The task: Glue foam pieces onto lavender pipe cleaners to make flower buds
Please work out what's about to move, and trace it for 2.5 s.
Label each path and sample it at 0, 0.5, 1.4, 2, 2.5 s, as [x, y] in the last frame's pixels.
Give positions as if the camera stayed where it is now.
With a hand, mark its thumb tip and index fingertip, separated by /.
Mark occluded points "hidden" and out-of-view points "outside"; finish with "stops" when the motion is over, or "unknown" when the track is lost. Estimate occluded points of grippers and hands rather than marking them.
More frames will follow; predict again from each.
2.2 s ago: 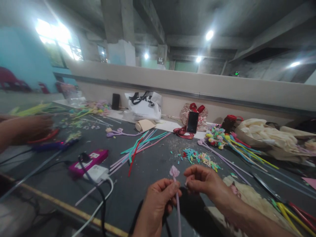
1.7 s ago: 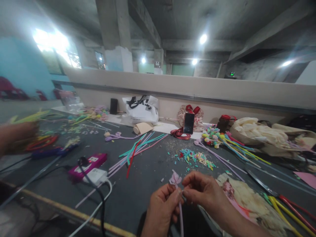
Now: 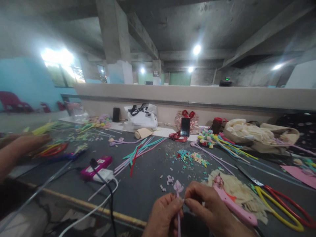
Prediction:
lavender pipe cleaner with flower bud: [178, 201] [183, 209] [193, 218] [191, 218] [183, 218]
left hand: [182, 197]/[180, 211] [188, 207]/[183, 222] [189, 224]/[190, 236] [187, 224]/[188, 235] [184, 215]/[184, 227]
right hand: [186, 202]/[188, 207] [200, 203]/[200, 211] [202, 217]/[200, 220] [199, 215]/[198, 224] [204, 219]/[194, 199]

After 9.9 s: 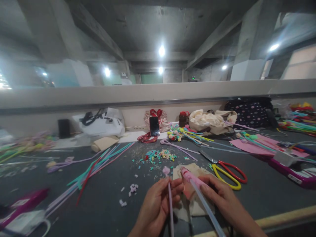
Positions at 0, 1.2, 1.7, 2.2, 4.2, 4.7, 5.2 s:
lavender pipe cleaner with flower bud: [169, 188] [170, 190] [161, 206] [163, 204] [160, 206] [123, 214] [74, 225]
pink hot glue gun: [197, 184] hidden hidden [193, 214] hidden [192, 186] [184, 185]
left hand: [172, 179]/[175, 181] [168, 184]/[173, 193] [160, 203]/[161, 215] [164, 206]/[164, 216] [162, 203]/[160, 214] unknown

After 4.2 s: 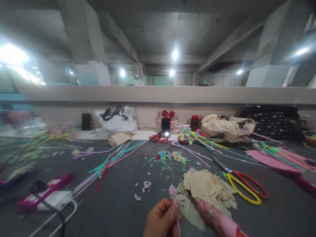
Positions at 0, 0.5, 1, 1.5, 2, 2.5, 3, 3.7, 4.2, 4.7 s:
lavender pipe cleaner with flower bud: [176, 206] [142, 207] [102, 208] [113, 194] [115, 194] [153, 195] [174, 198] [168, 204] [172, 209] [174, 218]
pink hot glue gun: hidden [205, 192] [197, 190] [201, 185] stops
small lavender foam piece: hidden hidden hidden [135, 185] [138, 186] [162, 200] [178, 193] [173, 204] hidden hidden

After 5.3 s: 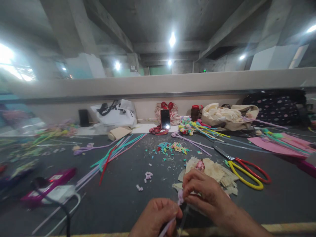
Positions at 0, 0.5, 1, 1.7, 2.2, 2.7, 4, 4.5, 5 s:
lavender pipe cleaner with flower bud: [177, 209] [177, 210] [176, 210] [173, 201] [171, 195] [137, 196] [127, 180] stops
right hand: [186, 198]/[185, 202] [186, 197]/[185, 204] [186, 197]/[183, 202] [183, 195]/[180, 201] [177, 204]/[174, 199] [189, 184]/[192, 193] [157, 169]/[152, 172] [147, 173]/[149, 177] [151, 169]/[149, 167]

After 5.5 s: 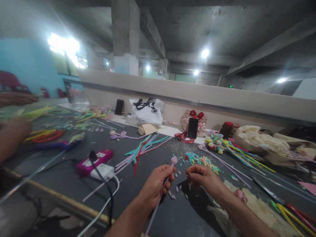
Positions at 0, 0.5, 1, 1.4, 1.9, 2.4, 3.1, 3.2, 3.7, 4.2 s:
lavender pipe cleaner with flower bud: [167, 179] [168, 180] [169, 181] [170, 182] [169, 181] [169, 180] [170, 181] [171, 182] [170, 181] [194, 191]
pink hot glue gun: [241, 197] [241, 197] [241, 197] [241, 197] [241, 197] [241, 197] [241, 197] [241, 197] [241, 197] [246, 217]
left hand: [174, 167]/[175, 172] [176, 168]/[175, 174] [176, 168]/[177, 172] [177, 170]/[177, 175] [177, 169]/[177, 172] [176, 169]/[176, 173] [179, 171]/[175, 180] [180, 172]/[176, 180] [178, 169]/[174, 180] [202, 183]/[200, 190]
right hand: [189, 175]/[187, 176] [190, 177]/[185, 174] [186, 178]/[183, 176] [186, 175]/[183, 169] [190, 174]/[189, 173] [177, 171]/[179, 174] [178, 172]/[179, 176] [179, 173]/[179, 178] [185, 165]/[182, 169] [266, 234]/outside

